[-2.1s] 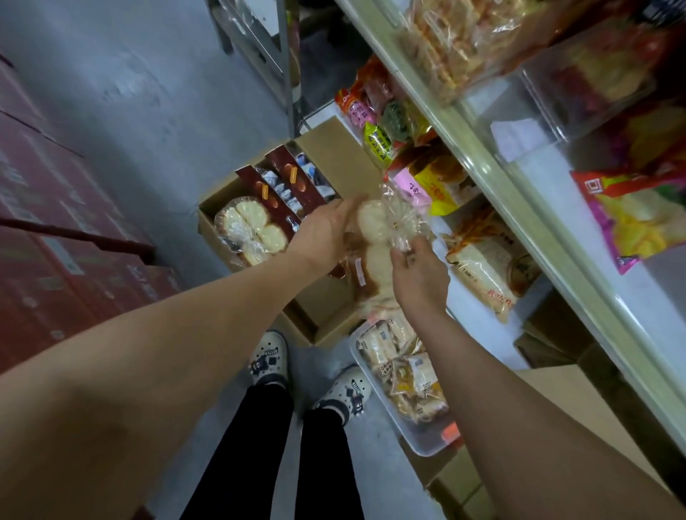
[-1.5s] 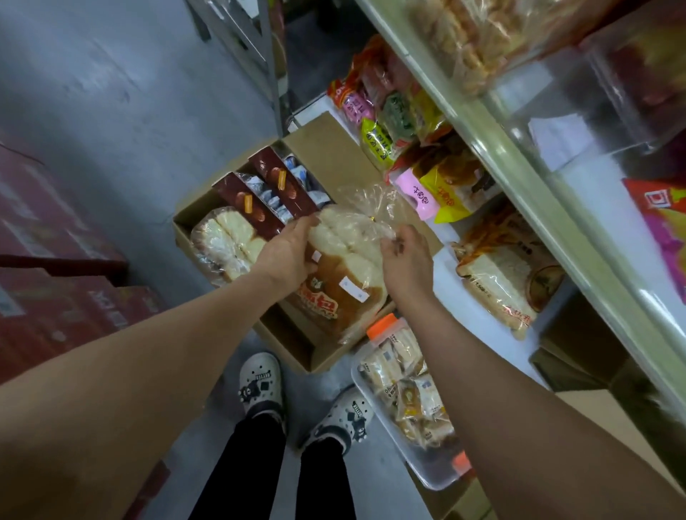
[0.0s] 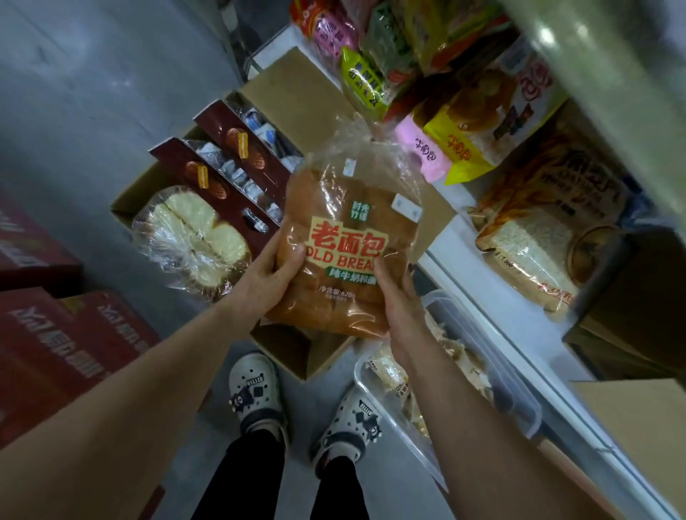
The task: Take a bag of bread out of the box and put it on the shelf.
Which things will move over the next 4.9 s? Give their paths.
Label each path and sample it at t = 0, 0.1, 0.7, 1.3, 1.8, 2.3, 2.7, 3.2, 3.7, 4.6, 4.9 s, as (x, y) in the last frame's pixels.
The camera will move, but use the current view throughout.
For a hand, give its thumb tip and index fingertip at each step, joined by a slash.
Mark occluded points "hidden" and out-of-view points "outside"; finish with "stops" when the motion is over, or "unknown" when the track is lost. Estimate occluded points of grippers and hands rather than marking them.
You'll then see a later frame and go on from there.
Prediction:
clear bag of Old Bread: (348, 241) (332, 244) hidden hidden hidden hidden hidden hidden hidden hidden hidden
left hand: (309, 249)/(305, 224) (288, 262)/(284, 235) unknown

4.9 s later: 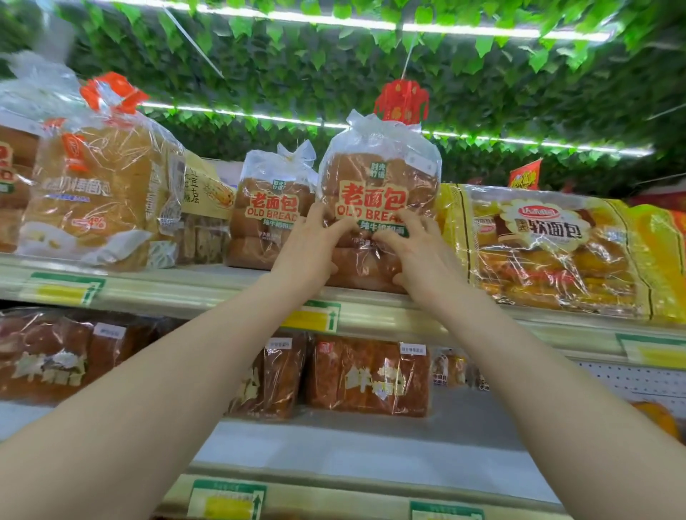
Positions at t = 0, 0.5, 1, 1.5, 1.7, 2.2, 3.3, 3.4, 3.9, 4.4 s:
left hand: (326, 267)/(352, 224) (342, 268)/(355, 233) (287, 309)/(286, 268) outside outside outside unknown
right hand: (397, 269)/(376, 227) (395, 264)/(384, 241) (332, 303)/(326, 270) outside outside outside unknown

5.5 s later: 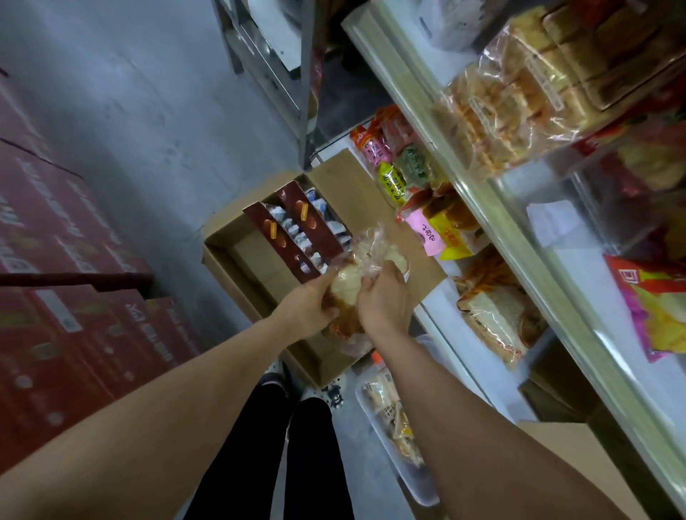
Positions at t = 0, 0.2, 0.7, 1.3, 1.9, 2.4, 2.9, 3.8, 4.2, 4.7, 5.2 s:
clear bag of Old Bread: (362, 289) (350, 261) (327, 231) (323, 226) (306, 242) (295, 211) hidden hidden hidden hidden hidden
left hand: (335, 310)/(340, 265) (337, 297)/(320, 235) (313, 256)/(302, 227) (314, 238)/(295, 224) (288, 250)/(271, 228) (264, 223)/(230, 178) outside unknown
right hand: (371, 278)/(376, 272) (342, 249)/(345, 246) (346, 255)/(347, 237) (354, 209)/(361, 216) (324, 248)/(337, 239) (334, 233)/(364, 187) unknown

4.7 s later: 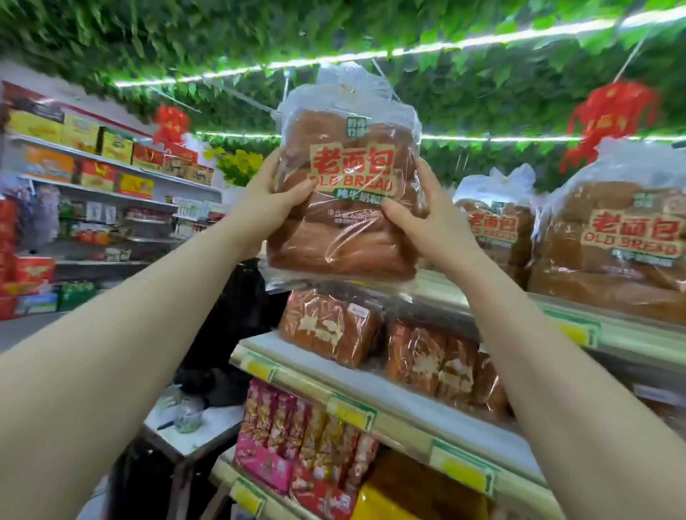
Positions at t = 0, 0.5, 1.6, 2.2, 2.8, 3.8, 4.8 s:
clear bag of Old Bread: (347, 182) (483, 175) (491, 207) (490, 206) (484, 212) (480, 238) (480, 238)
left hand: (313, 188)/(303, 158) (446, 183)/(430, 147) (452, 228)/(439, 187) (455, 261)/(462, 249) (473, 254)/(465, 255) (309, 360)/(314, 353) outside
right hand: (383, 199)/(414, 148) (526, 196)/(569, 139) (517, 249)/(555, 206) (501, 264)/(494, 252) (483, 255)/(478, 264) (352, 379)/(347, 360) outside

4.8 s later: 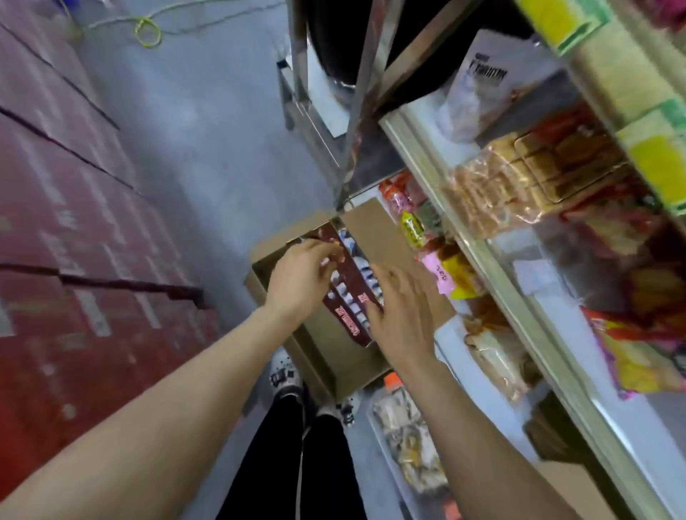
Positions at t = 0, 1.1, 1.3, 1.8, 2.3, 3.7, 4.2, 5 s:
maroon chocolate pie pack: (341, 300) (323, 281) (324, 281) (328, 305) (329, 286) hidden hidden hidden
left hand: (331, 260)/(341, 249) (317, 280)/(326, 273) (315, 275)/(323, 274) (318, 283)/(324, 280) (315, 256)/(327, 251) unknown
right hand: (369, 302)/(375, 264) (338, 322)/(346, 299) (350, 309)/(351, 306) (367, 309)/(365, 307) (401, 290)/(400, 290) unknown

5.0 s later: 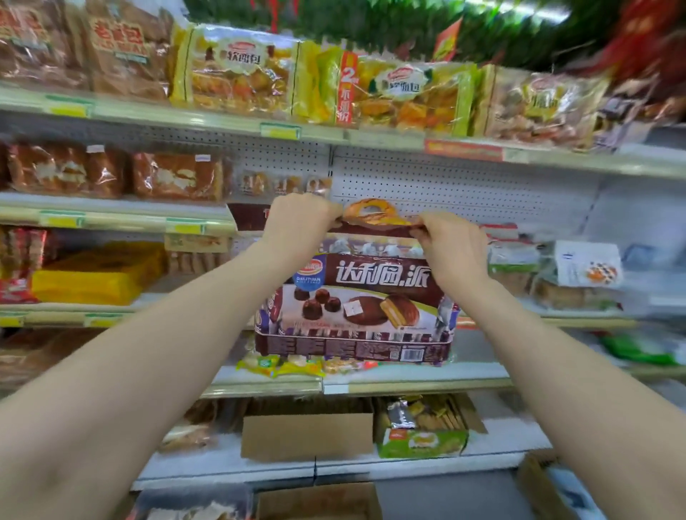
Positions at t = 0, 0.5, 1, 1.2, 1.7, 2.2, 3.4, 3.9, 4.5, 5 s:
maroon chocolate pie pack: (354, 289) (505, 236) (599, 186) (616, 165) (648, 132) (665, 115) (647, 122) (654, 121) (648, 114) (633, 114)
left hand: (337, 215)/(327, 218) (500, 160)/(490, 162) (601, 113)/(591, 121) (603, 105)/(608, 107) (667, 59)/(655, 61) outside/(685, 47) (665, 78)/(666, 67) (642, 119)/(663, 94) (607, 148)/(634, 119) (597, 147)/(623, 120)
right hand: (417, 226)/(424, 227) (579, 172)/(580, 177) (680, 124)/(679, 134) outside outside outside outside (676, 117)/outside (647, 151)/(663, 119) (630, 156)/(645, 118)

